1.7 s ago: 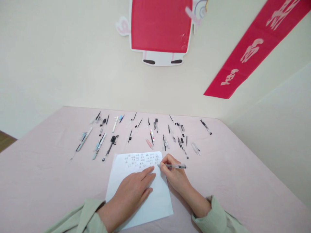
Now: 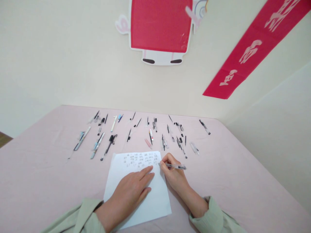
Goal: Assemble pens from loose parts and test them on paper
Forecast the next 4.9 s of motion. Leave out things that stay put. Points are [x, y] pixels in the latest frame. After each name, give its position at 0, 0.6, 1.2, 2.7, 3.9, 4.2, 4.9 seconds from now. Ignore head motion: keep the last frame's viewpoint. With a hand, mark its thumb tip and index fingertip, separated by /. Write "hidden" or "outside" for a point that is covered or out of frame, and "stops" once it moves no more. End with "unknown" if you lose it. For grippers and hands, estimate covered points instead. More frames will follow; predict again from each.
clear gel pen: [173, 166] [172, 166] [174, 166] [152, 203] [156, 162] [155, 162] [170, 157]
left hand: [146, 186]/[153, 177] [146, 186]/[153, 177] [146, 186]/[153, 177] [141, 177]/[150, 170] [142, 165]/[143, 167] [142, 165]/[143, 167] [147, 170]/[149, 173]
right hand: [162, 163]/[164, 167] [162, 163]/[164, 167] [163, 163]/[165, 167] [137, 196]/[129, 189] [174, 149]/[162, 154] [172, 150]/[163, 155] [162, 159]/[157, 161]

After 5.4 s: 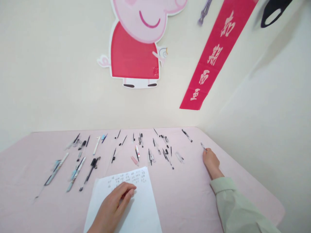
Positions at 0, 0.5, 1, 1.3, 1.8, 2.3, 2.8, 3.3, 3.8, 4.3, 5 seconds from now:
clear gel pen: [203, 147] [197, 141] [189, 136] [189, 136] stops
pink pen grip section: [135, 161] [135, 161] [135, 161] [135, 161] [135, 161] [135, 161] [134, 160] [116, 174] [120, 176] [119, 177] [121, 179]
black ink refill: [137, 155] [137, 155] [137, 155] [137, 155] [137, 155] [137, 155] [137, 155] [135, 154] [135, 157] [131, 161] [127, 165]
left hand: [133, 190]/[136, 193] [133, 189]/[135, 193] [133, 189]/[135, 194] [132, 189]/[135, 195] [132, 190]/[134, 196] [132, 190]/[134, 196] [129, 185]/[132, 189] [117, 171]/[120, 178] [121, 173]/[124, 180] [122, 175]/[126, 179] [124, 177]/[125, 186]
right hand: [204, 150]/[204, 149] [202, 148]/[202, 148] [196, 142]/[195, 141] [195, 141]/[193, 140] [186, 138]/[185, 137] [144, 166]/[142, 165] [137, 163]/[138, 162] [132, 166]/[133, 168] [142, 162]/[141, 162] [139, 162]/[137, 163] [136, 165]/[134, 166]

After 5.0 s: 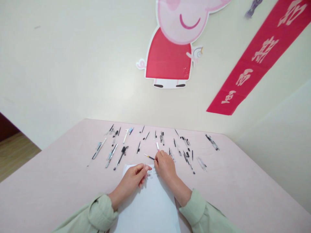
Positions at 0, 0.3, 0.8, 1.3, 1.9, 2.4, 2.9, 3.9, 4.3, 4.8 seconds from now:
pink pen grip section: [147, 168] [147, 169] [146, 170] [142, 172] [141, 172] [144, 169] [145, 168] [141, 160] [141, 161] [135, 157]
black ink refill: [150, 157] [159, 154] [155, 157] [153, 161] [148, 168] [152, 165] [150, 168] [147, 162] [147, 163] [141, 157]
white pen barrel: [157, 146] [157, 146] [157, 146] [157, 146] [157, 146] [157, 146] [157, 146] [156, 150] [156, 150] [160, 156]
left hand: [150, 167]/[149, 175] [151, 170]/[151, 177] [151, 172]/[151, 176] [149, 170]/[149, 175] [149, 171]/[149, 175] [147, 170]/[147, 166] [149, 169]/[146, 170] [141, 159]/[143, 160] [142, 159]/[144, 161] [136, 156]/[137, 157]
right hand: [158, 160]/[156, 160] [158, 155]/[157, 152] [154, 156]/[153, 156] [150, 166]/[148, 166] [155, 164]/[155, 163] [158, 161]/[158, 161] [156, 167]/[157, 171] [158, 157]/[155, 157] [158, 158]/[154, 156] [161, 158]/[157, 156]

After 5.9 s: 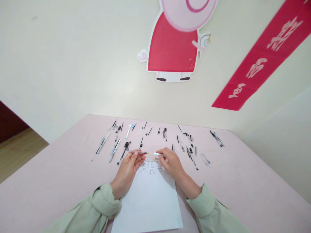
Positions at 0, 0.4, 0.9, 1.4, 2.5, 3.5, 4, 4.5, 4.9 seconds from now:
white pen barrel: [160, 154] [158, 155] [154, 158] stops
right hand: [160, 156]/[156, 155] [159, 157]/[155, 156] [156, 160]/[152, 158] [154, 159]/[151, 157] [155, 160]/[154, 158] [154, 160]/[152, 160] [153, 161]/[151, 165] [156, 159]/[153, 166] [153, 162]/[151, 161]

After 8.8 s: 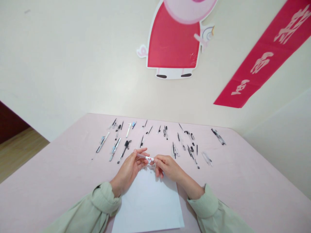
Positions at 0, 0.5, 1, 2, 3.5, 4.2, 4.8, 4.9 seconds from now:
pink pen grip section: [141, 156] [141, 156] [146, 156] [173, 165] [170, 169] [169, 170] [164, 174] [159, 171]
white pen barrel: [152, 159] [152, 159] [157, 151] [181, 146] [178, 149] [177, 150] [170, 155] [166, 158]
left hand: [138, 150]/[146, 149] [138, 149]/[146, 150] [146, 154]/[147, 154] [155, 171]/[158, 169] [156, 171]/[159, 171] [157, 171]/[159, 171] [159, 174]/[161, 175] [160, 175]/[160, 178]
right hand: [154, 160]/[152, 168] [155, 159]/[153, 166] [163, 148]/[160, 149] [182, 138]/[181, 147] [180, 139]/[178, 149] [180, 138]/[175, 150] [168, 144]/[165, 150] [166, 146]/[161, 152]

